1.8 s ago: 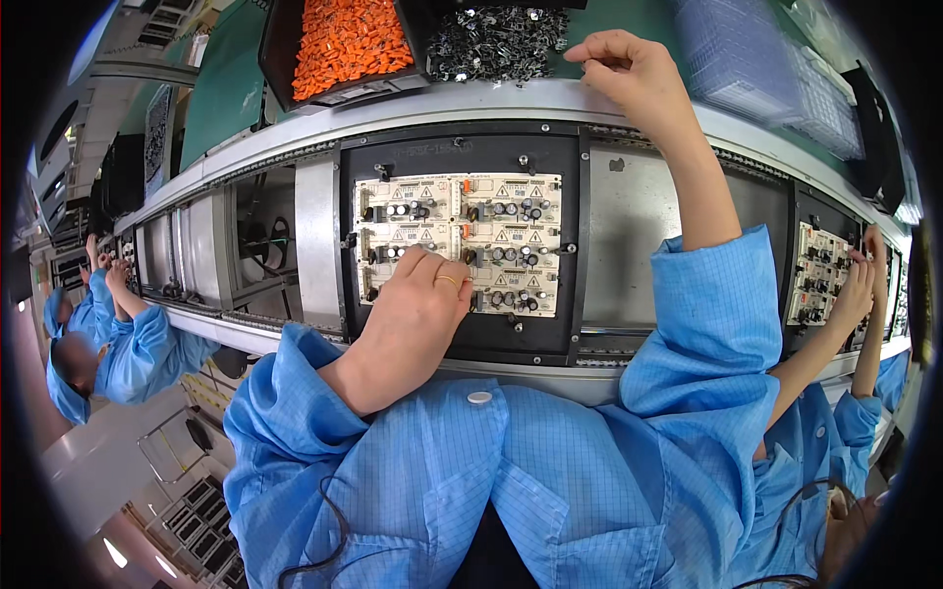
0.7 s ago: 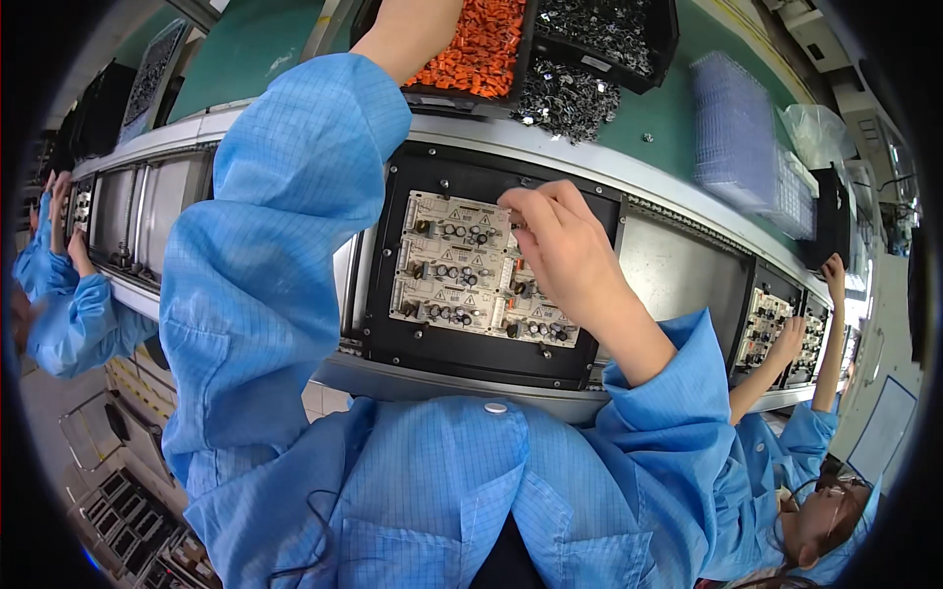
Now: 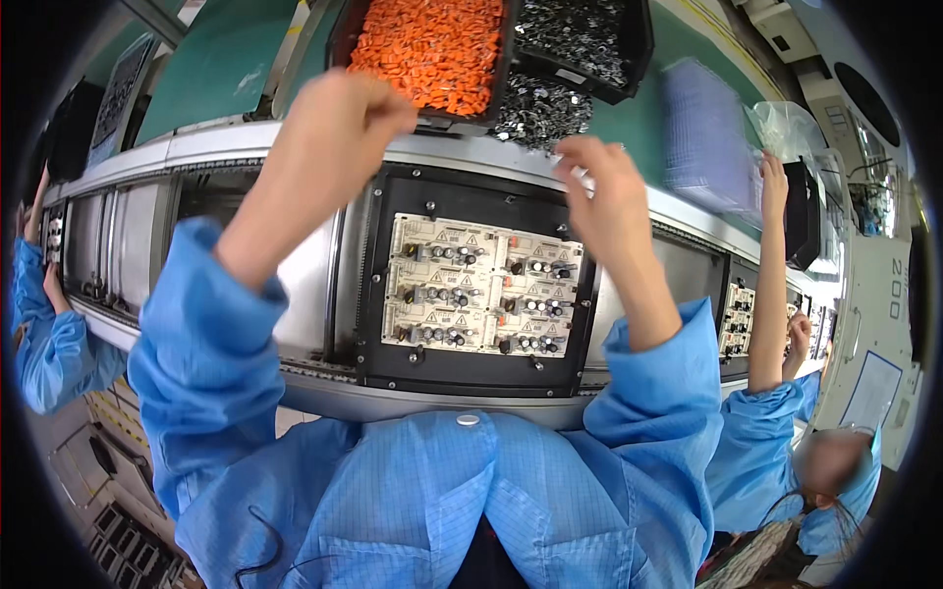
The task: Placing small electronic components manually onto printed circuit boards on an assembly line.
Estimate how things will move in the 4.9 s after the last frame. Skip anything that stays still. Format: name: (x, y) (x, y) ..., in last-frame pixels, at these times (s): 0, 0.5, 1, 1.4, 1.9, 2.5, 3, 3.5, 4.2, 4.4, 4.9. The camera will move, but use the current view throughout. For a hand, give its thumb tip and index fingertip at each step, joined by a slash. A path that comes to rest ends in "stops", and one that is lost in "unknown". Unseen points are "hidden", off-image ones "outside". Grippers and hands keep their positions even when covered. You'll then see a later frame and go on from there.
small orange capacitor: (411, 115) (404, 227) (417, 223) (423, 222) (445, 224) stops
small orange capacitor: hidden hidden hidden hidden hidden hidden (431, 55) (429, 277) (432, 278) (437, 272) (442, 270)
small black and silver component: hidden (580, 121) (607, 148) (608, 168) (506, 272) (492, 261) (509, 253) stops
small black and silver component: hidden hidden hidden hidden hidden hidden hidden hidden (573, 121) (597, 128) (635, 167)
left hand: (405, 113)/(401, 108) (399, 245)/(399, 227) (417, 226)/(419, 215) (424, 222)/(421, 215) (415, 20)/(404, 9) (409, 27)/(395, 24) (438, 45)/(419, 45) (432, 285)/(436, 268) (434, 286)/(436, 270) (441, 281)/(445, 268) (450, 274)/(451, 262)
right hand: (568, 174)/(567, 147) (593, 134)/(595, 112) (623, 148)/(615, 134) (630, 172)/(623, 159) (527, 286)/(515, 269) (511, 280)/(498, 260) (611, 134)/(612, 114) (608, 126)/(606, 104) (580, 138)/(574, 119) (605, 137)/(598, 118) (644, 176)/(632, 160)

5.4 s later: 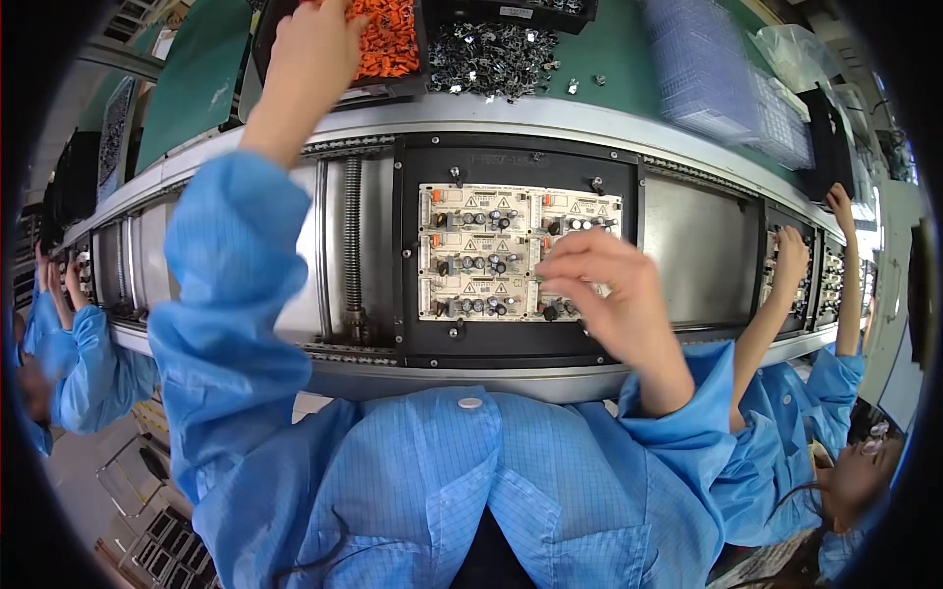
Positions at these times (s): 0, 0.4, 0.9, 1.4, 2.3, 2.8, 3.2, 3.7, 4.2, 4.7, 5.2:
black carrier with cream circuit boards: (523, 253) (523, 253) (523, 253) (523, 253) (565, 242) (623, 256) (686, 272) stops
small orange capacitor: hidden hidden hidden (442, 270) (623, 276) (623, 276) (623, 276) (623, 276) hidden hidden hidden
small black and silver component: (539, 275) (520, 279) (524, 271) hidden hidden hidden hidden hidden hidden hidden hidden
small black and silver component: hidden hidden hidden hidden hidden hidden (616, 75) (686, 183) (662, 133) (482, 317) (474, 322)
left hand: (357, 8)/outside (346, 5)/(338, 8) (327, 6)/(328, 10) (430, 284)/(434, 266) (455, 274)/(448, 258) (484, 237)/(498, 226) (533, 222)/(536, 209) (512, 285)/(525, 273) (505, 284)/(519, 277) (471, 308)/(487, 304) (464, 328)/(483, 318)
right hand: (556, 284)/(548, 265) (539, 292)/(529, 272) (537, 289)/(532, 271) (589, 193)/(577, 172) (646, 110)/(642, 89) (623, 80)/(615, 62) (629, 90)/(613, 70) (683, 191)/(691, 170) (669, 137)/(669, 123) (481, 341)/(471, 309) (476, 333)/(475, 312)

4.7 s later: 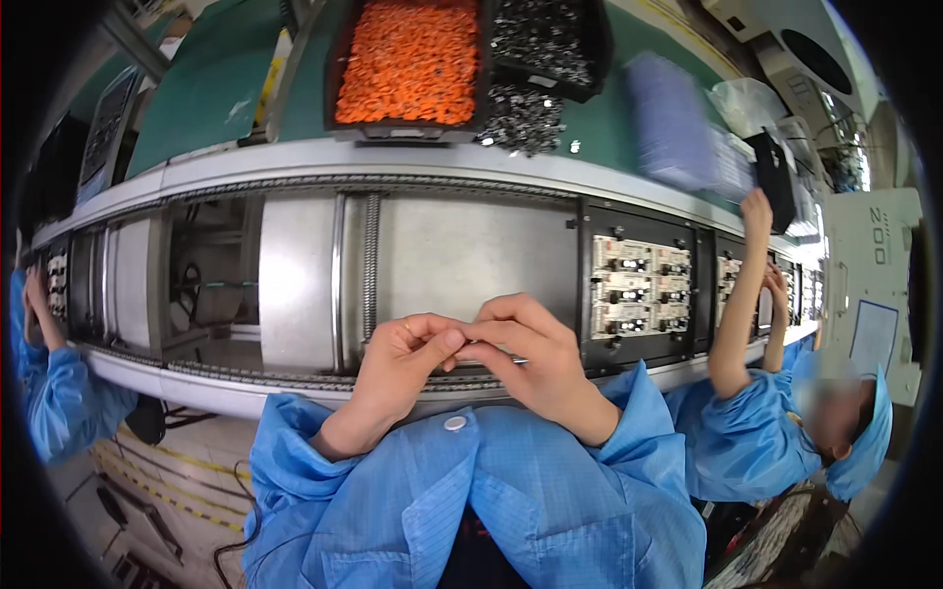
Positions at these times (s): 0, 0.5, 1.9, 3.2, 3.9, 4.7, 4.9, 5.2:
small black and silver component: (466, 339) (459, 343) (577, 105) hidden hidden hidden hidden hidden
left hand: (454, 332)/(467, 330) (450, 349)/(465, 341) (425, 333)/(432, 316) (246, 441)/(210, 435) (161, 430)/(151, 448) (167, 422)/(147, 438) (166, 424)/(147, 440) (153, 418)/(135, 439)
right hand: (467, 360)/(459, 328) (461, 353)/(463, 331) (580, 107)/(577, 105) (545, 407)/(541, 393) (603, 357)/(583, 346) (614, 384)/(593, 384) (629, 395)/(606, 390) (620, 399)/(605, 382)

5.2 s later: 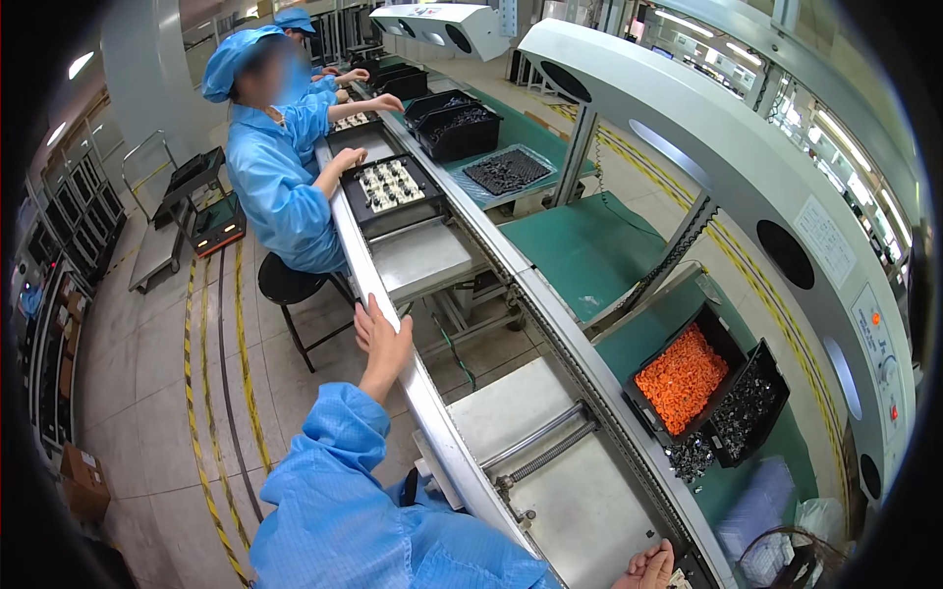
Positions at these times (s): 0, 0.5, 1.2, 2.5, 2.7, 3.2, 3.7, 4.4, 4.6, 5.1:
black carrier with cream circuit boards: (390, 186) (415, 233) (442, 273) (547, 449) stops
small orange capacitor: hidden hidden hidden hidden hidden hidden (664, 380) (594, 430) stops
small black and silver component: hidden hidden hidden (657, 529) (655, 497) (640, 446) hidden hidden hidden hidden
small black and silver component: hidden hidden hidden hidden hidden hidden hidden (720, 456) (725, 461) (675, 479)
left hand: (407, 319)/(368, 295) (416, 289)/(394, 265) (444, 350)/(432, 334) (692, 396)/(695, 387) (689, 348)/(695, 343) (690, 333)/(690, 333) (680, 382)/(681, 380) (624, 430)/(627, 428) (623, 431)/(626, 428) (634, 425)/(635, 423)
right hand: (666, 550)/(663, 543) (664, 542)/(662, 537) (656, 547)/(659, 541) (662, 533)/(666, 526) (654, 503)/(660, 492) (636, 456)/(648, 441) (683, 466)/(692, 455) (721, 458)/(727, 450) (726, 461)/(729, 455) (680, 483)/(684, 473)

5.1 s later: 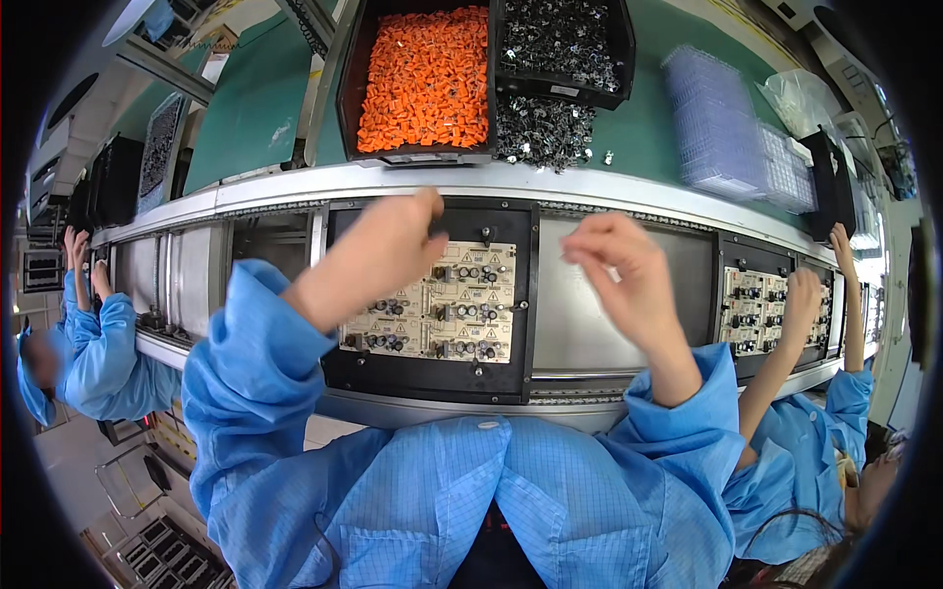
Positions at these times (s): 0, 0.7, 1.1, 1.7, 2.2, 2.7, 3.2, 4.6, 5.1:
small orange capacitor: hidden hidden (414, 52) (448, 291) (456, 286) (461, 286) (474, 283) stops
small orange capacitor: hidden hidden hidden hidden hidden hidden hidden (416, 27) (498, 303)
small black and silver component: (566, 249) (502, 279) (515, 275) hidden hidden hidden hidden hidden hidden
small black and silver component: hidden hidden hidden (588, 138) (612, 154) (629, 190) (523, 315) hidden hidden
small black and silver component: hidden hidden hidden hidden hidden hidden hidden (575, 141) (592, 258)
left hand: (432, 238)/(432, 231) (411, 62)/(406, 56) (403, 57)/(406, 45) (449, 302)/(449, 290) (454, 301)/(452, 289) (461, 299)/(462, 288) (419, 66)/(412, 60) (402, 45)/(412, 33) (473, 317)/(476, 301)
right hand: (579, 252)/(571, 235) (516, 298)/(506, 281) (584, 193)/(578, 172) (598, 149)/(592, 132) (624, 156)/(619, 141) (634, 202)/(629, 185) (537, 333)/(528, 317) (587, 149)/(579, 136) (604, 264)/(601, 253)

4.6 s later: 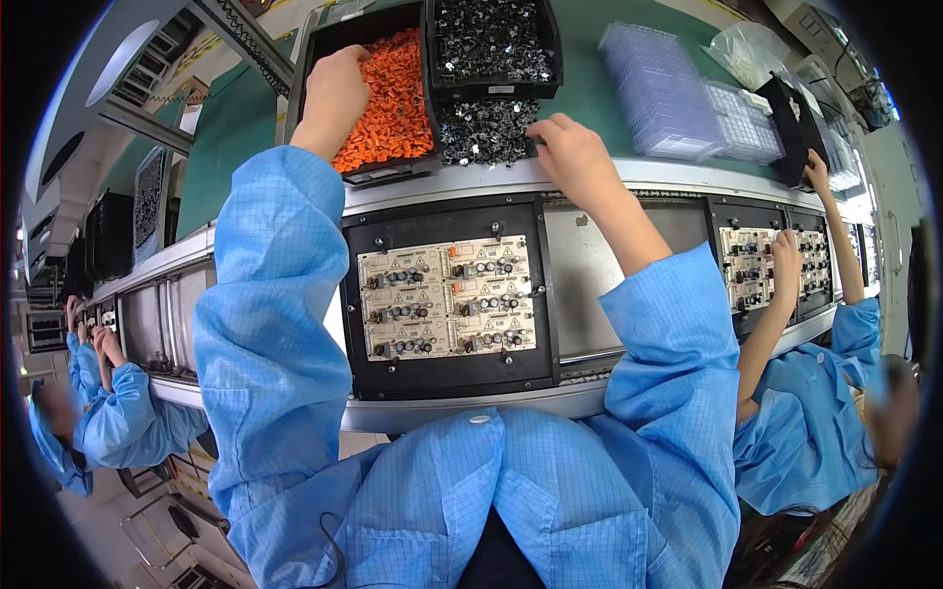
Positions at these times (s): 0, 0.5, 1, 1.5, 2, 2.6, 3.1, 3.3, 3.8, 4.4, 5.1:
small orange capacitor: (365, 59) (465, 296) (474, 311) (473, 325) stops
small orange capacitor: hidden hidden hidden hidden hidden (364, 126) (390, 252) (398, 262) (399, 257) hidden hidden
small black and silver component: (532, 137) (558, 245) (552, 257) (456, 271) (436, 246) hidden hidden hidden hidden hidden hidden
small black and silver component: hidden hidden hidden hidden hidden hidden (534, 121) (535, 118) (558, 121) (500, 244) (459, 268)
left hand: (358, 76)/(366, 64) (452, 316)/(453, 302) (461, 328)/(461, 319) (371, 110)/(359, 101) (363, 101)/(366, 93) (356, 130)/(360, 123) (389, 257)/(388, 246) (394, 273)/(391, 262) (393, 267)/(392, 261) (427, 211)/(429, 197) (441, 205)/(439, 196)
right hand: (545, 143)/(536, 131) (571, 249)/(565, 239) (563, 263)/(558, 251) (475, 280)/(456, 266) (453, 254)/(434, 238) (559, 147)/(547, 128) (545, 134)/(535, 114) (547, 128)/(537, 107) (562, 127)/(558, 116) (517, 247)/(505, 236) (476, 273)/(456, 256)

